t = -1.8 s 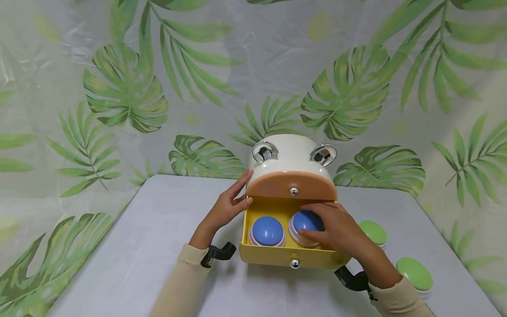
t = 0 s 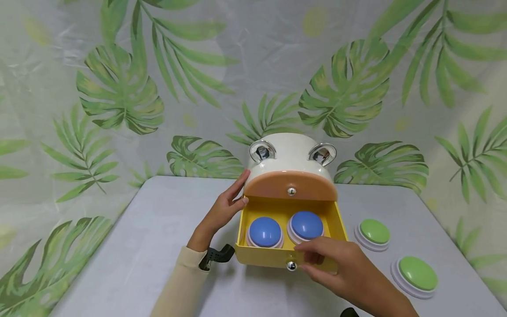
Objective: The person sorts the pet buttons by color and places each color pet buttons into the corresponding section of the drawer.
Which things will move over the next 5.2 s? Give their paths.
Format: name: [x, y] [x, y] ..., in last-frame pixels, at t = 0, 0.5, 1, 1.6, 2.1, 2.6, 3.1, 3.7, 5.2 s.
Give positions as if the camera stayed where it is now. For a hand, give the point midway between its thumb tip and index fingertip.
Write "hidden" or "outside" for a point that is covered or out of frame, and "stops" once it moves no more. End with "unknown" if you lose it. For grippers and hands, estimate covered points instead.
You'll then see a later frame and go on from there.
yellow drawer: [292, 240] [292, 240] [292, 240] [292, 239] [293, 237] [293, 228] [291, 217] [289, 209] [290, 207]
right hand: [301, 260] [289, 276] [285, 278] [286, 270] [289, 266] [287, 248] [287, 229] [286, 215] [293, 221]

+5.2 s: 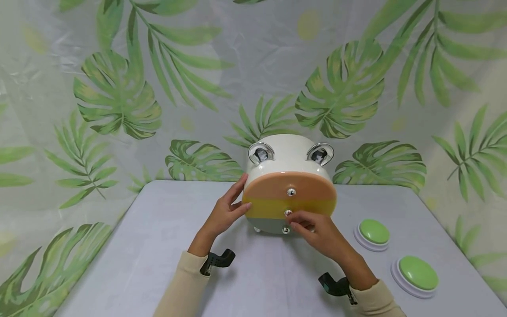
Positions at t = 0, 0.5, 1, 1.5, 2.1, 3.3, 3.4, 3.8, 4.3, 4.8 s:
gray-green drawer: [281, 226] [281, 226] [282, 226] [283, 227] [286, 230] [289, 245] [289, 246] [290, 248] [291, 252] [292, 254]
right hand: [291, 222] [288, 230] [286, 232] [286, 232] [286, 239] [288, 270] [288, 271] [289, 278] [287, 286] [291, 290]

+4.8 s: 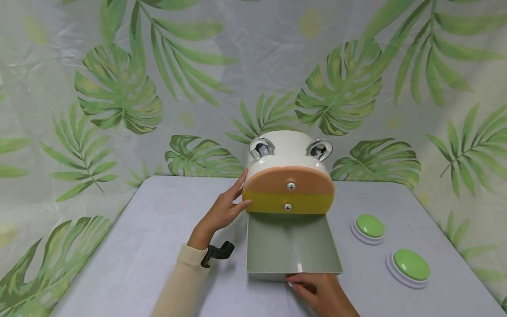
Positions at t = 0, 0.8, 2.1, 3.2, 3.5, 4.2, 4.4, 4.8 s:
right hand: [291, 282] [292, 283] [358, 263] [406, 249] [412, 250] [406, 255] stops

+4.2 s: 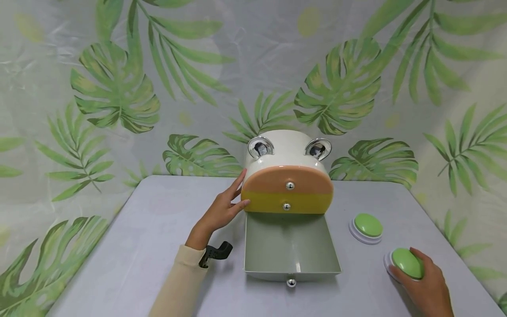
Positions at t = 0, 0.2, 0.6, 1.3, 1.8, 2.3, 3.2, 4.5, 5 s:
green pet button: [406, 265] [406, 265] [404, 265] [405, 263] [398, 259] [386, 257] [349, 242] [294, 248] [288, 253]
right hand: [404, 254] [403, 254] [403, 254] [403, 251] [394, 248] [379, 246] [341, 235] [288, 246] [283, 248]

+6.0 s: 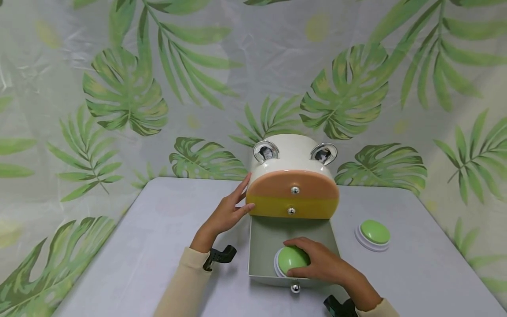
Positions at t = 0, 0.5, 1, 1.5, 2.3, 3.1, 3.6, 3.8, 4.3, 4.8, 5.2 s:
green pet button: [374, 234] [374, 234] [374, 234] [374, 234] [374, 234] [372, 234] [372, 234] [373, 233] [373, 229] [371, 219] [367, 216]
right hand: [288, 256] [304, 241] [325, 227] [348, 219] [368, 220] [365, 229] [365, 228] [366, 228] [367, 221] [364, 212] [358, 211]

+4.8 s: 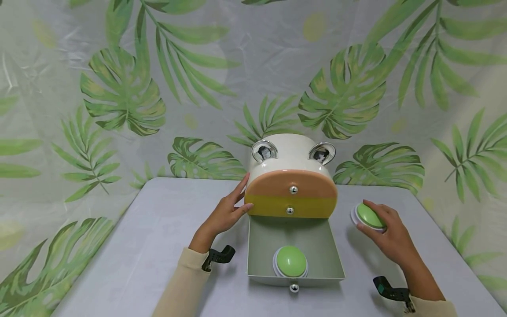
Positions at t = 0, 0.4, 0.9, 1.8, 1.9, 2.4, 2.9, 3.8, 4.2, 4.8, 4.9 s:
green pet button: [368, 218] [365, 215] [348, 219] [303, 239] [301, 238] [295, 238] [294, 234] stops
right hand: [362, 212] [356, 210] [342, 217] [297, 239] [296, 240] [290, 238] [289, 230] [293, 227] [303, 233] [305, 267] [304, 272]

